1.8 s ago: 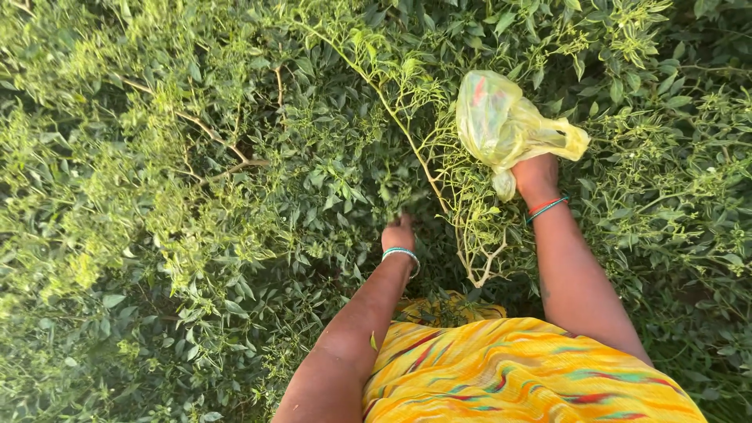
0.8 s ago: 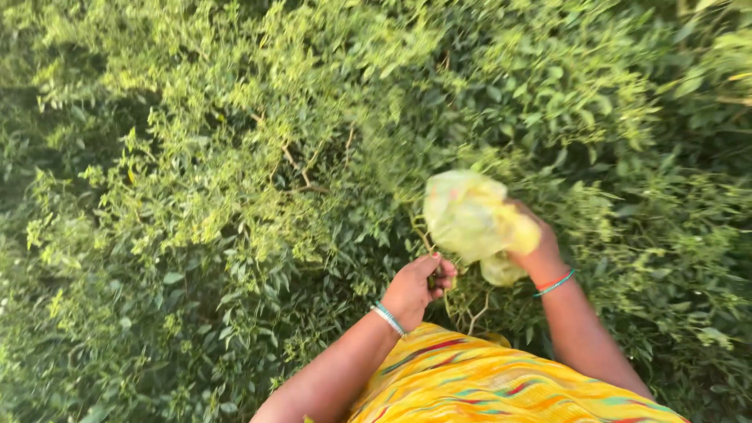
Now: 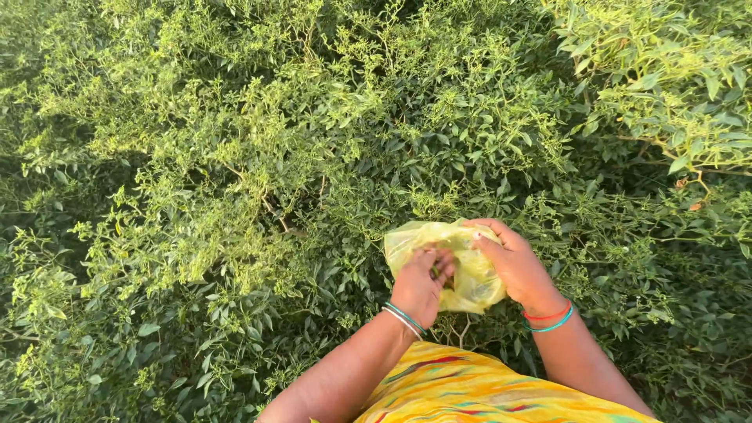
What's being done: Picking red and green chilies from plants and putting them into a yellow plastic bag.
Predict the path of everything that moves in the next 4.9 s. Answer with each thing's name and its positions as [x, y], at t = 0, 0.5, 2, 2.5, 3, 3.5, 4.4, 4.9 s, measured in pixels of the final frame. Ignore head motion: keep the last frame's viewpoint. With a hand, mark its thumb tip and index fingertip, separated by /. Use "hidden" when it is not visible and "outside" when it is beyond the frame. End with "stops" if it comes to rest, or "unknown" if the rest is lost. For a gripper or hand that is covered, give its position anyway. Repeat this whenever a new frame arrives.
yellow plastic bag: [456, 264] [458, 263] [467, 275] [470, 279] [463, 290] [471, 303] [456, 288] [456, 286]
left hand: [430, 252]/[442, 248] [418, 267]/[413, 236] [386, 252]/[376, 231] [377, 260]/[372, 264] [400, 239]/[405, 231] [470, 291]/[487, 242] [449, 245]/[461, 237] [427, 233]/[427, 234]
right hand: [478, 239]/[466, 227] [498, 232]/[488, 213] [612, 201]/[614, 187] [631, 262]/[617, 253] [557, 227]/[548, 229] [449, 272]/[434, 243] [462, 259]/[476, 244] [483, 277]/[485, 274]

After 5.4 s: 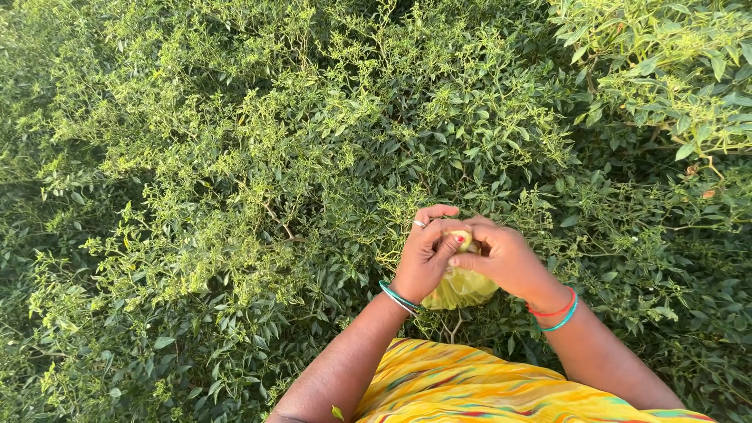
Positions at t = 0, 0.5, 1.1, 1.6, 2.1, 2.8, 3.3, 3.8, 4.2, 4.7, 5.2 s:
yellow plastic bag: [456, 283] [464, 279] [456, 277] [456, 269] [450, 269] [452, 276] [431, 275] [319, 279] [231, 274] [206, 294] [229, 276]
left hand: [458, 238]/[462, 226] [462, 251]/[462, 242] [458, 230]/[465, 228] [437, 221]/[436, 221] [440, 232]/[436, 222] [443, 250]/[444, 228] [390, 250]/[383, 236] [244, 254]/[242, 234] [179, 273]/[177, 246] [149, 295]/[148, 262] [187, 262]/[191, 232]
right hand: [455, 264]/[450, 243] [482, 236]/[469, 239] [475, 239]/[480, 237] [490, 239]/[485, 239] [460, 290]/[448, 272] [481, 286]/[463, 273] [492, 272]/[482, 264] [514, 248]/[512, 234] [411, 205]/[432, 184] [349, 311]/[350, 282] [352, 309]/[354, 277]

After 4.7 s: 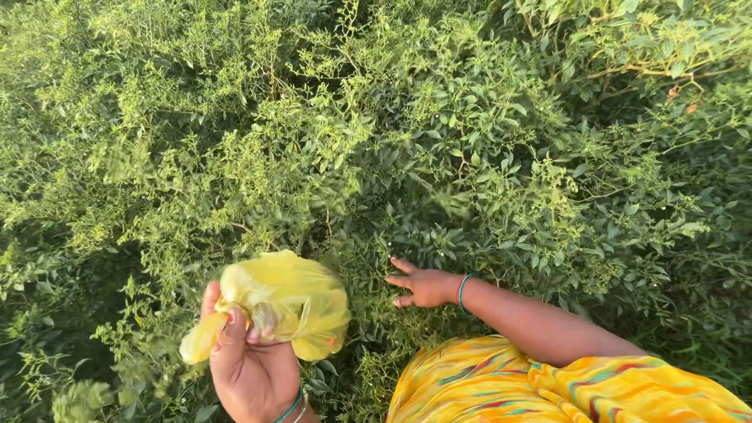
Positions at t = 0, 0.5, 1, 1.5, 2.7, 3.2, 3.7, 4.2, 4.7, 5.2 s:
yellow plastic bag: [286, 302] [301, 278] [373, 224] [371, 209] [366, 210] [361, 207] [422, 165] [498, 113] [534, 145] [491, 180]
left hand: [231, 314]/[214, 285] [259, 272]/[247, 244] [349, 213]/[341, 194] [349, 219]/[342, 199] [340, 230]/[332, 212] [328, 208]/[327, 192] unknown
right hand: [398, 303]/[387, 277] [402, 299]/[391, 270] [414, 292]/[402, 273] [461, 103]/[466, 85] [475, 144]/[476, 123] [643, 241]/[653, 228] [498, 272]/[512, 253] [418, 230]/[429, 212] [430, 233]/[450, 209] [456, 249]/[470, 217]

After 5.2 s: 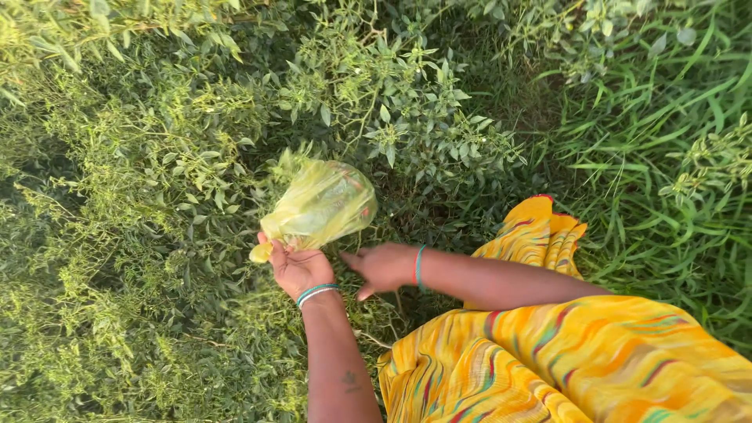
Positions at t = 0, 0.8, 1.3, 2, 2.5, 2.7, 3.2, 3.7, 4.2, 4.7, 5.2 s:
yellow plastic bag: [321, 206] [329, 217] [320, 230] [328, 219] [340, 186] [357, 159] outside outside outside outside outside
left hand: [273, 243]/[258, 230] [280, 252]/[267, 241] [274, 260]/[262, 249] [290, 248]/[278, 236] [309, 201]/[294, 187] [325, 156]/[311, 138] outside outside outside outside outside
right hand: [362, 302]/[345, 251] [394, 107]/[410, 94] [381, 190]/[372, 164] [522, 89]/[513, 52] outside outside outside outside outside outside outside

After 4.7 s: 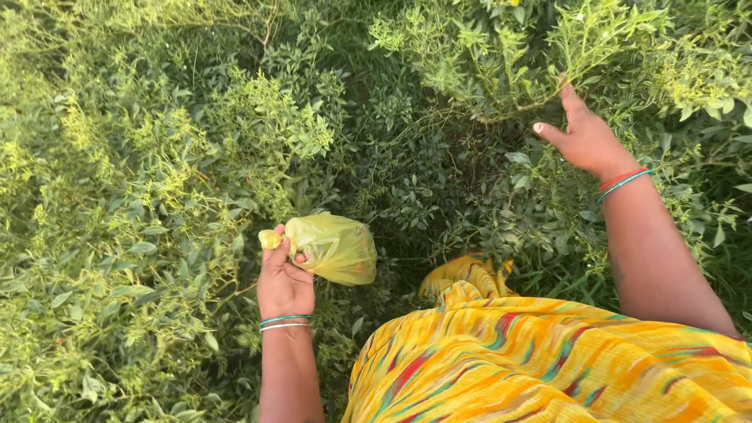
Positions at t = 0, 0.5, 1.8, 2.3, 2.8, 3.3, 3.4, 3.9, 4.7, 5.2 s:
yellow plastic bag: [330, 248] [313, 243] [373, 187] [342, 166] [318, 119] [316, 98] [313, 98] [336, 89] [306, 103] [278, 102]
left hand: [286, 240]/[283, 226] [276, 228]/[275, 213] [348, 173]/[345, 164] [307, 154]/[304, 143] [275, 108]/[276, 93] [275, 75]/[278, 55] [273, 77]/[278, 61] [305, 63]/[308, 44] [267, 91]/[268, 73] [227, 103]/[227, 85]
right hand: [537, 128]/[569, 80] [533, 142]/[573, 100] [509, 52]/[519, 57] [468, 123]/[463, 117] outside [587, 172]/[587, 166] [621, 187]/[618, 182] unknown

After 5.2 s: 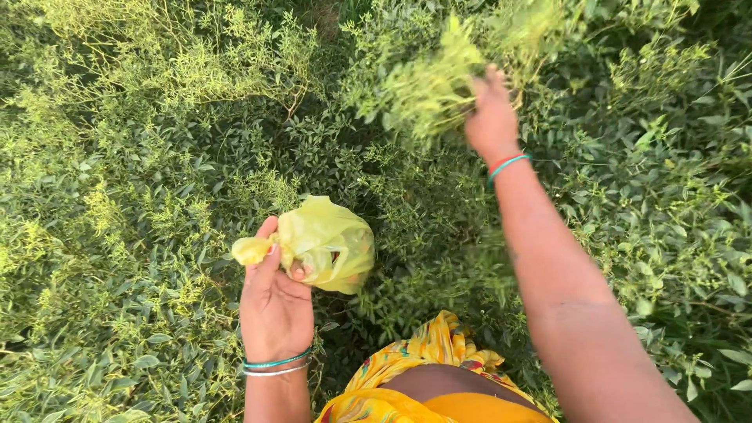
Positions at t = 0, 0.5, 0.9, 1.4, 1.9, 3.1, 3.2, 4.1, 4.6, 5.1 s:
yellow plastic bag: [322, 244] [326, 248] [341, 243] [340, 244] [340, 244] [339, 221] [340, 219] [327, 275] [299, 295] [280, 307]
left hand: [274, 249]/[274, 222] [273, 252]/[277, 226] [294, 241]/[298, 215] [297, 237]/[301, 214] [301, 239]/[303, 216] [289, 234]/[289, 209] [289, 234]/[289, 208] [291, 267]/[299, 241] [269, 287]/[281, 259] [255, 295]/[264, 264]
right hand: [474, 112]/[470, 72] [501, 141]/[506, 81] [621, 193]/[650, 173] [743, 266]/outside [627, 226]/[628, 223] [637, 192]/[647, 198] [633, 188]/[644, 193] [498, 186]/[487, 181] [314, 304]/[308, 292] [292, 309]/[290, 288]

